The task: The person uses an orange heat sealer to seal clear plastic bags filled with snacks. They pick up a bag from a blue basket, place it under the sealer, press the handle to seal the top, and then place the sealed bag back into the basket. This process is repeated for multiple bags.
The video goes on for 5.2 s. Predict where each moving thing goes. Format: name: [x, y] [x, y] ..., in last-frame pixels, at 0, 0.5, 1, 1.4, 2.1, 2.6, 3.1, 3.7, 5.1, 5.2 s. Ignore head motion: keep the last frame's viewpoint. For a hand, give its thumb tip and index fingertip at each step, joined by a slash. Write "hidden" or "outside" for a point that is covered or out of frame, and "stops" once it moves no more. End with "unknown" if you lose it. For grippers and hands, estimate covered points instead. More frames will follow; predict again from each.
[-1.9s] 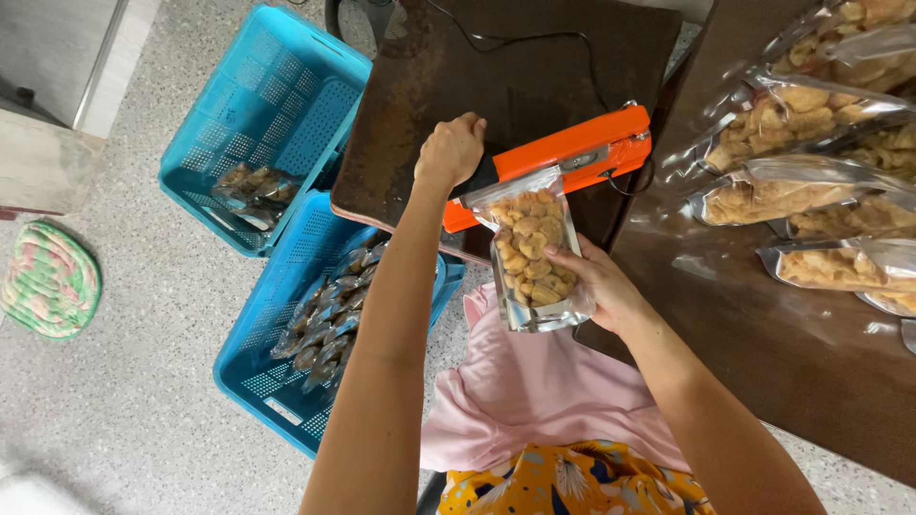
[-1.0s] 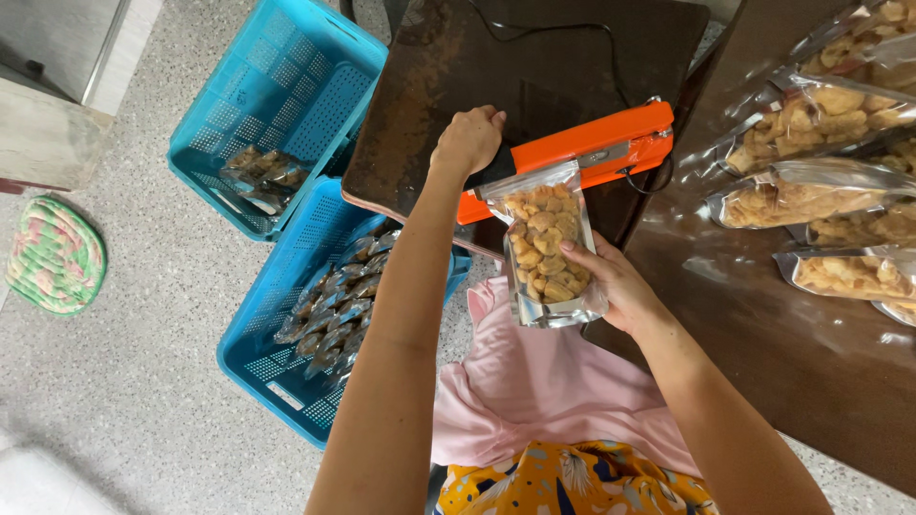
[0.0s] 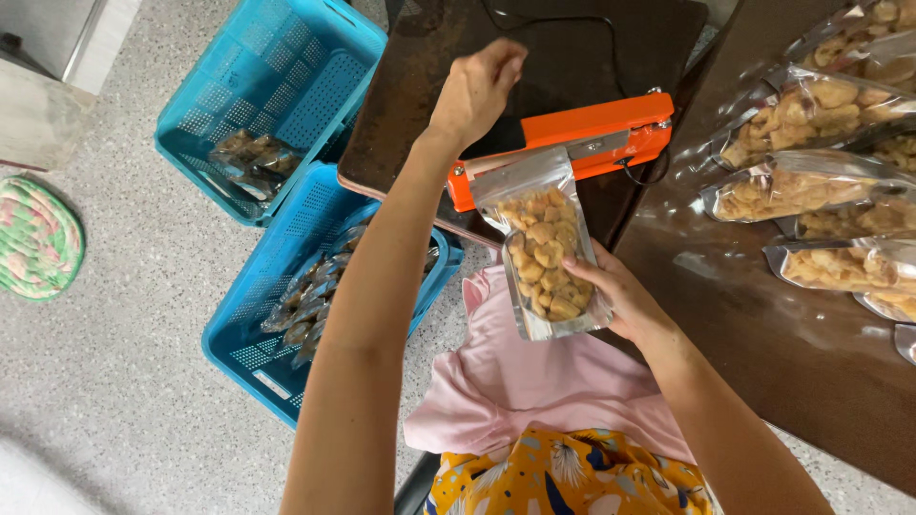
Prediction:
clear bag of snacks: [544, 248] [493, 315] [263, 234] [287, 232] hidden hidden hidden hidden hidden hidden
clear bag of snacks: [844, 265] [844, 265] [844, 265] [844, 265] [844, 265] [844, 265] outside [695, 280] [542, 229] [542, 230]
left hand: [520, 56]/[524, 48] [458, 277]/[464, 255] [224, 244]/[218, 241] [270, 245]/[272, 238] [305, 249]/[304, 241] [374, 238]/[373, 236] [915, 284]/outside [791, 221]/[795, 204] [510, 89]/[494, 105] [510, 90]/[495, 108]
right hand: [569, 259]/[554, 237] [520, 353]/[514, 288] [460, 270]/[449, 228] [472, 271]/[463, 225] [466, 277]/[463, 232] [485, 263]/[477, 232] outside [798, 344]/[778, 261] [568, 208]/[550, 212] [569, 208]/[550, 211]

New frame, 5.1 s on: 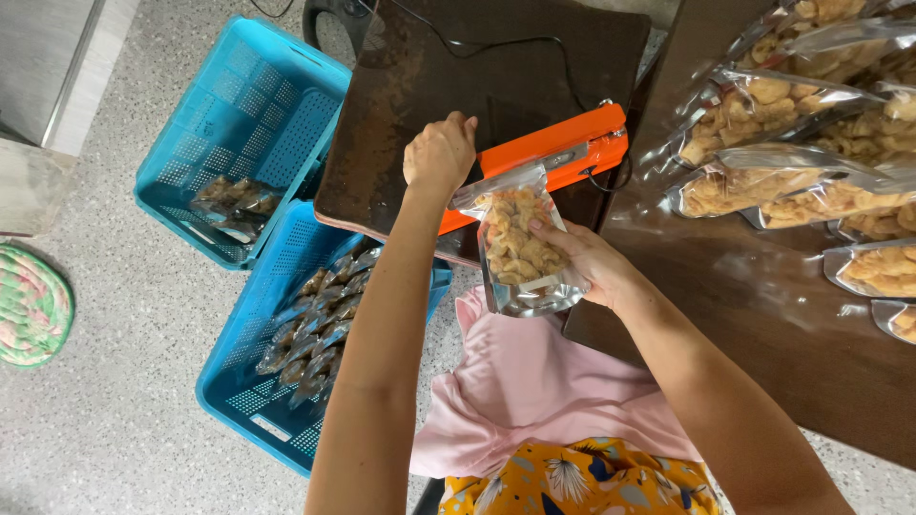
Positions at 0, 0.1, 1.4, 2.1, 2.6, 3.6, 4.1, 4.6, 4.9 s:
orange heat sealer: [541, 160] [541, 161] [548, 162] [547, 160] [513, 168] stops
clear bag of snacks: [521, 240] [521, 241] [527, 246] [527, 245] [537, 263] [249, 260] [297, 246] hidden hidden
left hand: [473, 119]/[461, 133] [474, 120]/[462, 136] [472, 120]/[465, 135] [471, 120]/[464, 134] [474, 74]/[477, 57] [204, 274]/[200, 261] [283, 250]/[282, 238] [302, 263]/[307, 256] [304, 276]/[304, 265]
right hand: [537, 224]/[522, 228] [538, 225]/[522, 227] [541, 234]/[527, 231] [541, 234]/[527, 231] [552, 273]/[539, 247] [431, 283]/[415, 254] [439, 270]/[427, 248] [436, 275]/[426, 252] [437, 278]/[424, 254]

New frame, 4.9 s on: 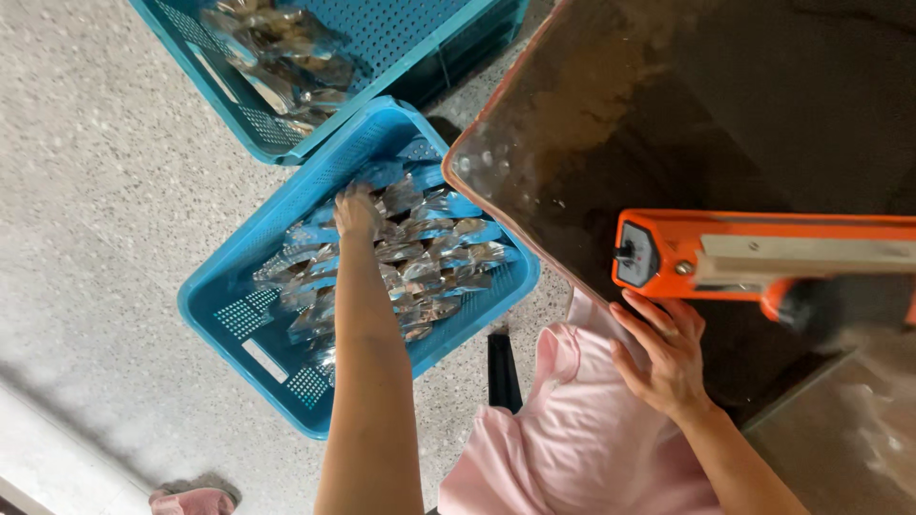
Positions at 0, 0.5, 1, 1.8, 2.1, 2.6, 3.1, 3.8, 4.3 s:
orange heat sealer: [780, 262] [780, 262] [780, 262] [780, 262] [836, 231] stops
clear bag of snacks: outside outside outside [762, 392] [720, 337] [730, 317] stops
left hand: [369, 203]/[371, 187] [607, 338]/[604, 325] outside outside outside [901, 183]/[846, 162] [879, 172]/[818, 164] [847, 166]/[797, 155] [838, 165]/[791, 152]
right hand: [615, 341]/[616, 308] [739, 368]/[741, 350] outside outside outside/[890, 426] outside/[896, 398] outside/[884, 388] outside/[881, 392] outside/[883, 394]

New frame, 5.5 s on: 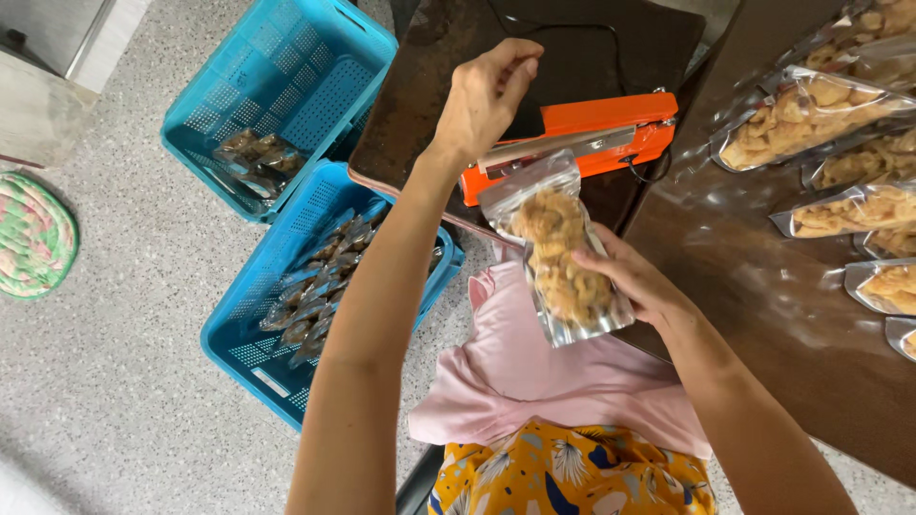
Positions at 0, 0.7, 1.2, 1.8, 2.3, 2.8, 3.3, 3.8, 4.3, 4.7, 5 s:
clear bag of snacks: [558, 252] [345, 234] [285, 193] [348, 199] [351, 203] hidden hidden hidden hidden hidden hidden
clear bag of snacks: [852, 212] hidden hidden hidden hidden hidden hidden [875, 178] [786, 211] [645, 256] [590, 243]
left hand: [532, 65]/[533, 49] [285, 224]/[300, 206] [254, 198]/[248, 190] [346, 203]/[349, 189] [341, 197]/[350, 200] [348, 215]/[334, 185] [442, 210]/[445, 204] [876, 197]/outside [880, 167]/[896, 151] [668, 107]/[657, 122] [531, 33]/[522, 34]
right hand: [574, 253]/[564, 232] [445, 258]/[441, 216] [470, 229]/[472, 213] [474, 230]/[475, 215] [468, 230]/[469, 216] [468, 231]/[468, 217] [490, 211]/[487, 198] outside outside [743, 277]/[703, 219] [643, 225]/[606, 222]

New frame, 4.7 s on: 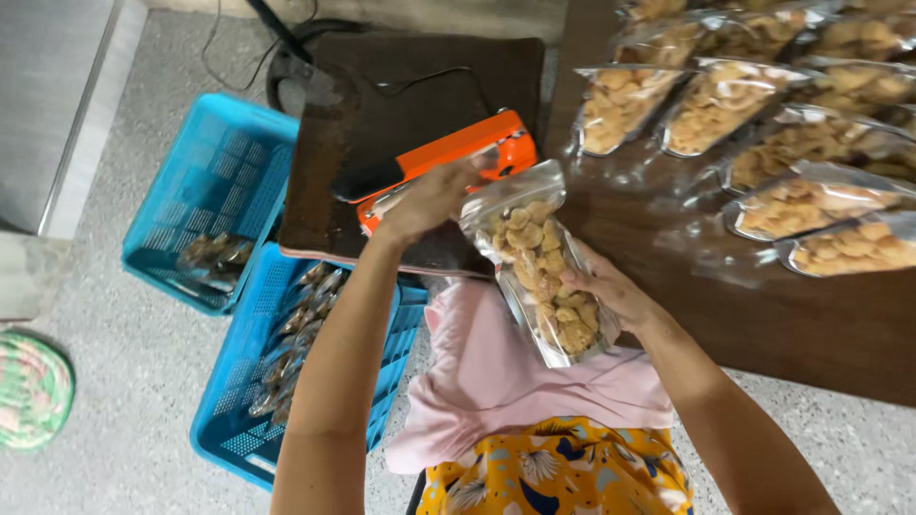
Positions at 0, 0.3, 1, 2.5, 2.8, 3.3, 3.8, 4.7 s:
orange heat sealer: [447, 166] [452, 185] [464, 182] [476, 183] [476, 183] [472, 182] [443, 187] [443, 187]
clear bag of snacks: [541, 269] [480, 267] [440, 248] [446, 254] [446, 254] [445, 253] [432, 282] [240, 416]
left hand: [476, 160]/[484, 169] [370, 126]/[367, 127] [369, 151]/[368, 159] [381, 157]/[385, 164] [382, 156]/[385, 165] [380, 155]/[383, 162] [315, 178]/[298, 158] [276, 412]/[238, 433]
right hand: [567, 277]/[547, 234] [499, 251]/[481, 253] [458, 224]/[446, 240] [460, 230]/[451, 240] [460, 229]/[453, 237] [460, 230]/[453, 237] [445, 278]/[449, 256] [379, 283]/[384, 278]

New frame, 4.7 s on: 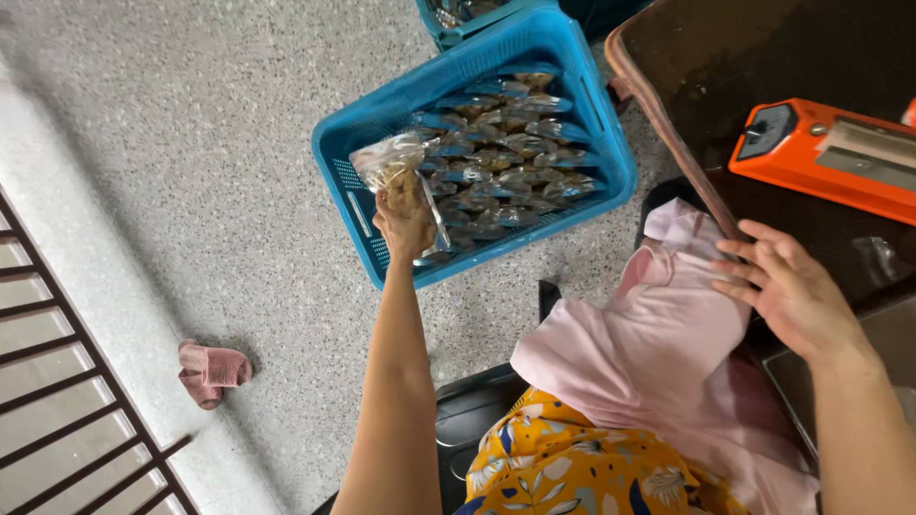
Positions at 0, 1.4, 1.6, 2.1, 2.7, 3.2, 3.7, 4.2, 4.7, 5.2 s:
orange heat sealer: [837, 157] [837, 157] [837, 157] [837, 157] [837, 157] [912, 206] [908, 202] [901, 205] stops
clear bag of snacks: [399, 183] [431, 260] stops
clear bag of snacks: outside outside outside outside [810, 300] [790, 282] [805, 276] [796, 280] stops
left hand: [425, 206]/[375, 190] outside outside outside outside outside outside outside outside outside
right hand: [764, 244]/[741, 226] outside outside outside outside outside outside outside outside outside

